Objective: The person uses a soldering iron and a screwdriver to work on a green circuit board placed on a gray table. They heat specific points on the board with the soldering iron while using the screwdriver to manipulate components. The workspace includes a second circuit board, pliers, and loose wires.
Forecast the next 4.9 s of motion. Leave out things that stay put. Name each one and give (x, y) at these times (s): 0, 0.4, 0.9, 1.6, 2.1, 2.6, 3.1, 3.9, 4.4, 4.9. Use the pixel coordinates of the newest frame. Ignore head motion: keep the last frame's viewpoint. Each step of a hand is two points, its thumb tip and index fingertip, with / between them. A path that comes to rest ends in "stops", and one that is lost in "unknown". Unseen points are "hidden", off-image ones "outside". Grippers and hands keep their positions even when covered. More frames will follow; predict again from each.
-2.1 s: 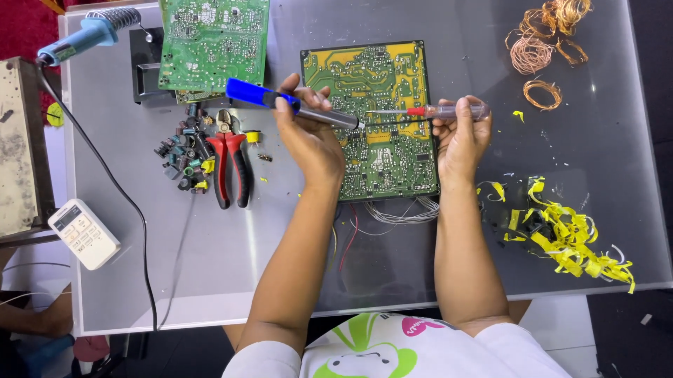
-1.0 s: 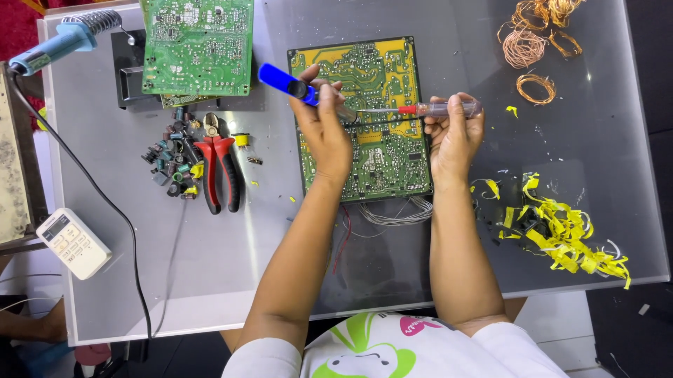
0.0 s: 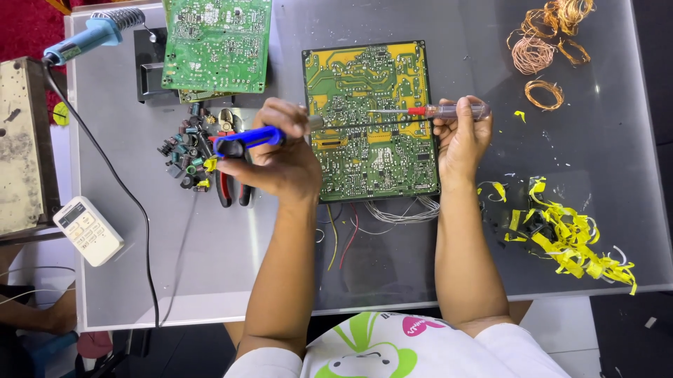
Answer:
blue and silver desoldering pump: (273, 134) (260, 125) (282, 102) (313, 92) (279, 139) (275, 121) (298, 100) (300, 96) (276, 108) (284, 91)
left hand: (218, 172)/(294, 138) (239, 117)/(252, 96) (261, 99)/(274, 77) (327, 93)/(319, 66) (232, 154)/(303, 147) (259, 112)/(277, 103) (283, 97)/(300, 79) (312, 96)/(309, 72) (255, 94)/(283, 93) (269, 88)/(285, 68)

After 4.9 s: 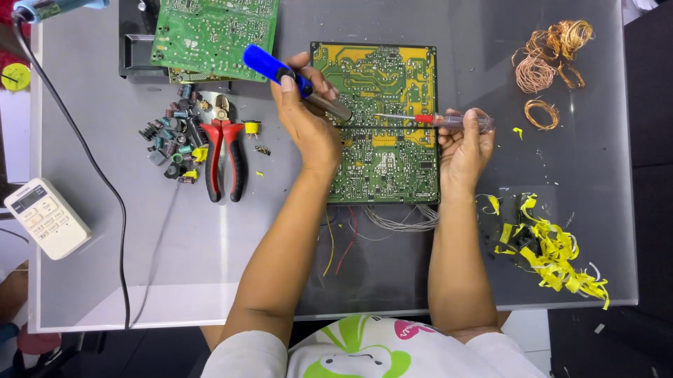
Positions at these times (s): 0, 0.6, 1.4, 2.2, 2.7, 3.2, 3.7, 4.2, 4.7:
blue and silver desoldering pump: (302, 86) (328, 81) (264, 130) (282, 120) (316, 97) (331, 94) (339, 95) (287, 133) (284, 116)
left hand: (286, 81)/(304, 62) (339, 81)/(334, 55) (277, 103)/(288, 134) (270, 104)/(278, 85) (324, 96)/(312, 67) (340, 93)/(329, 65) (352, 99)/(347, 70) (248, 121)/(299, 122) (269, 108)/(283, 86)

